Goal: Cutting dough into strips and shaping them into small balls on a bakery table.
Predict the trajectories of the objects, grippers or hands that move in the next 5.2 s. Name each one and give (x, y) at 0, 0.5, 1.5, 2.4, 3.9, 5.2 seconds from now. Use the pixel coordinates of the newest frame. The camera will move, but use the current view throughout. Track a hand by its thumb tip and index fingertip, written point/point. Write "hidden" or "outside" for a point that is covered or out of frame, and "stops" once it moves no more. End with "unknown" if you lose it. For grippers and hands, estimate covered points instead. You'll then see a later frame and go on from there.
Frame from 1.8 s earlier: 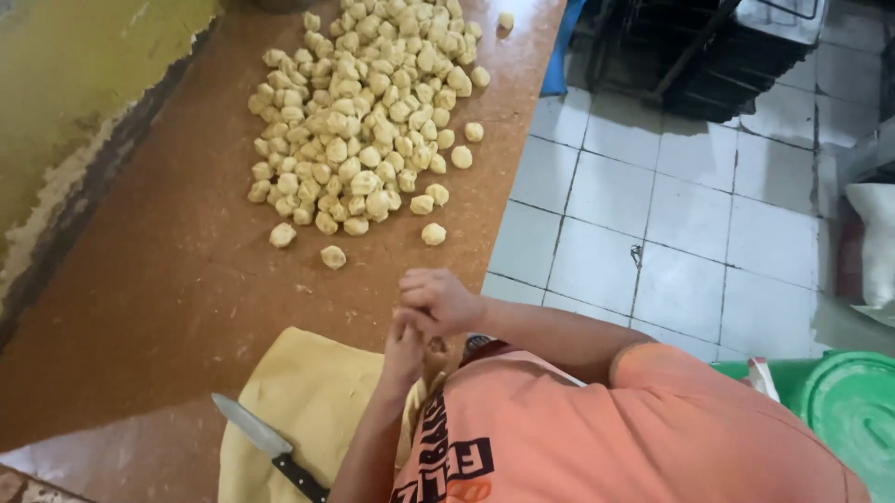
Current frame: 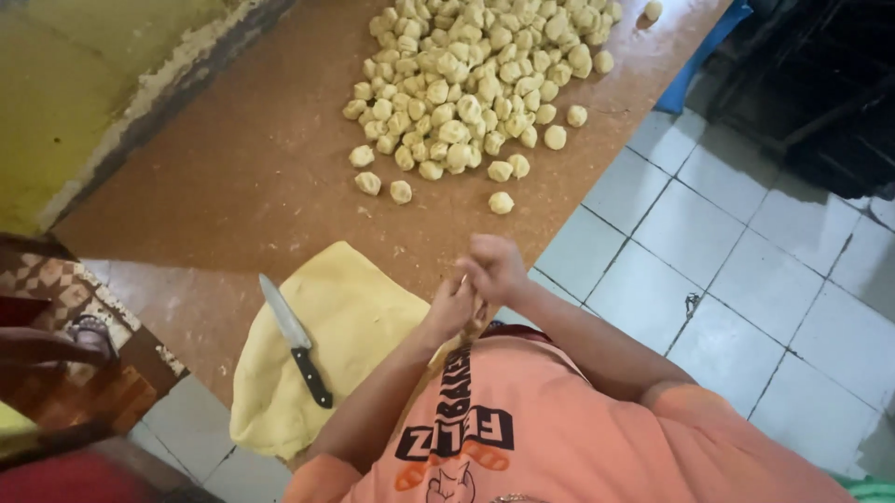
short dough strip: (468, 319) (459, 302) (453, 334) (440, 330) (491, 302) (493, 307)
left hand: (476, 283)/(485, 285) (466, 321)/(471, 294) (460, 308)/(460, 285) (447, 305)/(436, 327) (497, 305)/(503, 280) (494, 274)/(498, 277)
right hand: (458, 256)/(476, 271) (455, 245)/(469, 235) (451, 293)/(464, 299) (571, 54)/outside (495, 223)/(506, 190) (493, 275)/(497, 269)

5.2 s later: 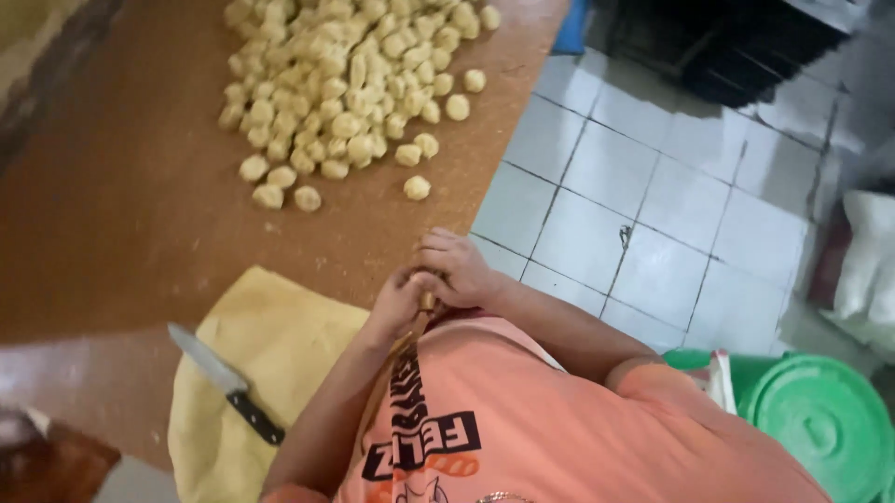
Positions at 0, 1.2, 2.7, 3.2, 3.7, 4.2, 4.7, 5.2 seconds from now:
black-handled kitchen knife: (231, 387) (231, 387) (202, 398) (264, 378) (218, 328) (445, 475) (233, 358) (365, 463)
flat yellow dough sheet: (259, 374) (259, 374) (241, 397) (234, 392) (263, 391) stops
short dough strip: (425, 303) (440, 266) hidden hidden hidden hidden hidden hidden
left hand: (421, 267)/(428, 267) (435, 253)/(446, 272) (190, 459)/(166, 454) (179, 432)/(169, 436) (199, 426)/(183, 436) outside (319, 499)/(314, 502) (311, 501)/outside
right hand: (411, 277)/(416, 268) (423, 224)/(438, 245) (247, 429)/(231, 377) (288, 370)/(298, 369) (257, 330)/(230, 303) (474, 462)/(447, 423) (269, 346)/(240, 319) (413, 442)/(375, 414)

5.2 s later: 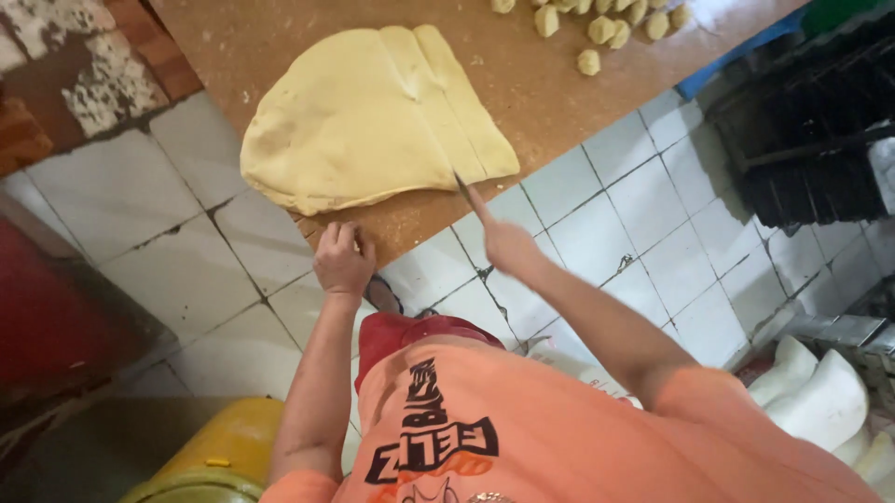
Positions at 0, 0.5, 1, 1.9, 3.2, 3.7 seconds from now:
black-handled kitchen knife: (474, 205) (389, 103) (387, 104) (478, 196) outside outside
long dough strip: hidden hidden (399, 100) hidden (409, 123) (366, 130)
left hand: (359, 233)/(355, 236) (365, 234)/(357, 236) (353, 229)/(349, 228) (476, 252)/(470, 245) (401, 149)/(391, 98) (385, 150)/(350, 139)
right hand: (490, 233)/(471, 191) (406, 127)/(387, 77) (393, 130)/(385, 97) (490, 227)/(485, 219) (404, 60)/(415, 47) (406, 37)/outside

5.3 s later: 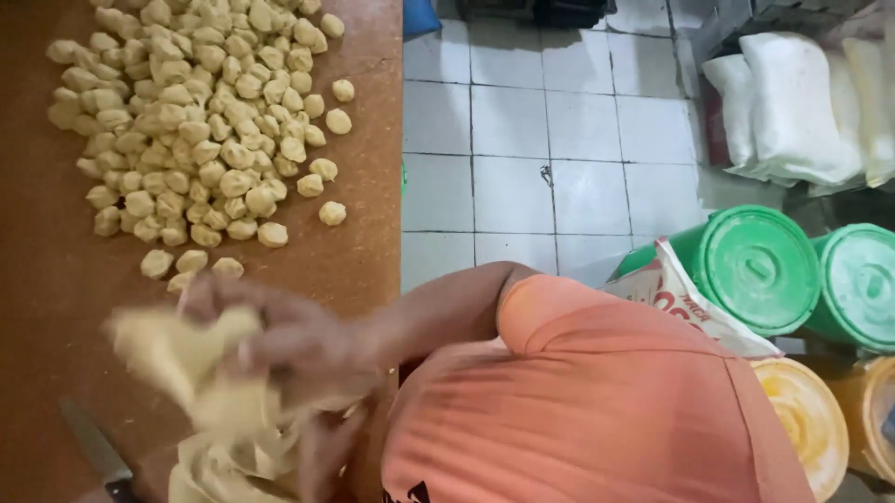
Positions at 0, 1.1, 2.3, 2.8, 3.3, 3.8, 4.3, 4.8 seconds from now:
long dough strip: (196, 356) (330, 373) (349, 425) (350, 421) (344, 418) (348, 421) (369, 416) (338, 426)
long dough strip: (238, 405) (267, 433) stops
right hand: (242, 363)/(215, 315) (406, 232)/(405, 243) (354, 426)/(377, 407) (322, 375)/(320, 359) (324, 435)/(348, 418) (363, 390)/(375, 385) (317, 371)/(333, 359) (322, 419)/(342, 412)

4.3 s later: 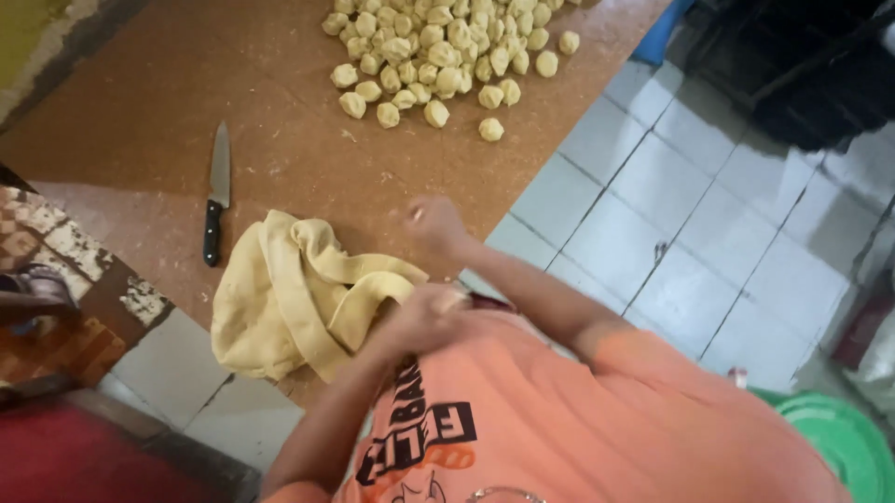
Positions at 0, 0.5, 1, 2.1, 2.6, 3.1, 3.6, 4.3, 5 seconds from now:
long dough strip: (399, 284) (372, 271) (366, 280) (367, 266) (357, 268) (363, 267) (367, 265) (364, 264) (390, 260)
left hand: (432, 273)/(440, 270) (393, 259)/(398, 272) (399, 283)/(401, 249) (392, 268)/(398, 279) (412, 283)/(410, 260) (407, 256)/(414, 266) (411, 252)/(419, 255) (412, 264)/(409, 232) (436, 284)/(434, 245)
right hand: (393, 214)/(408, 217) (377, 243)/(393, 253) (391, 260)/(395, 270) (367, 248)/(386, 258) (409, 259)/(417, 266) (389, 208)/(397, 224) (379, 231)/(400, 238) (391, 256)/(386, 257) (434, 214)/(436, 202)

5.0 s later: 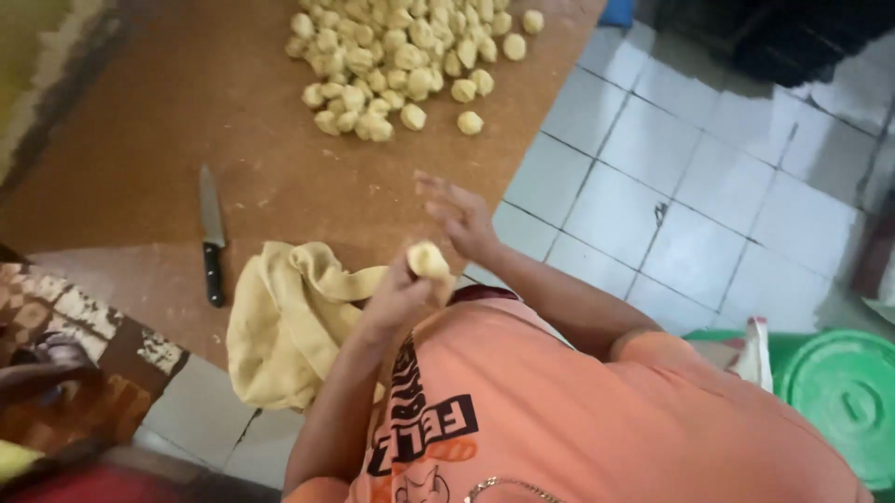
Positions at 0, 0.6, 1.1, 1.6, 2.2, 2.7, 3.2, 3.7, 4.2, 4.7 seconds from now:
long dough strip: (392, 279) (404, 286) (410, 287) (420, 291) (393, 287) (398, 279) (399, 284) (397, 280) (387, 292) (346, 300)
left hand: (441, 295)/(433, 257) (466, 279)/(459, 291) (424, 270)/(437, 267) (492, 287)/(491, 283) (441, 261)/(450, 269) (455, 286)/(447, 267) (440, 262)/(446, 282) (436, 286)/(433, 284) (440, 289)/(445, 295) (351, 317)/(351, 295)
right hand: (426, 227)/(426, 216) (420, 213)/(438, 226) (432, 252)/(447, 251) (422, 210)/(429, 201) (421, 239)/(440, 256) (453, 273)/(459, 281) (421, 232)/(436, 252) (442, 287)/(449, 291) (414, 257)/(430, 273) (380, 307)/(372, 289)

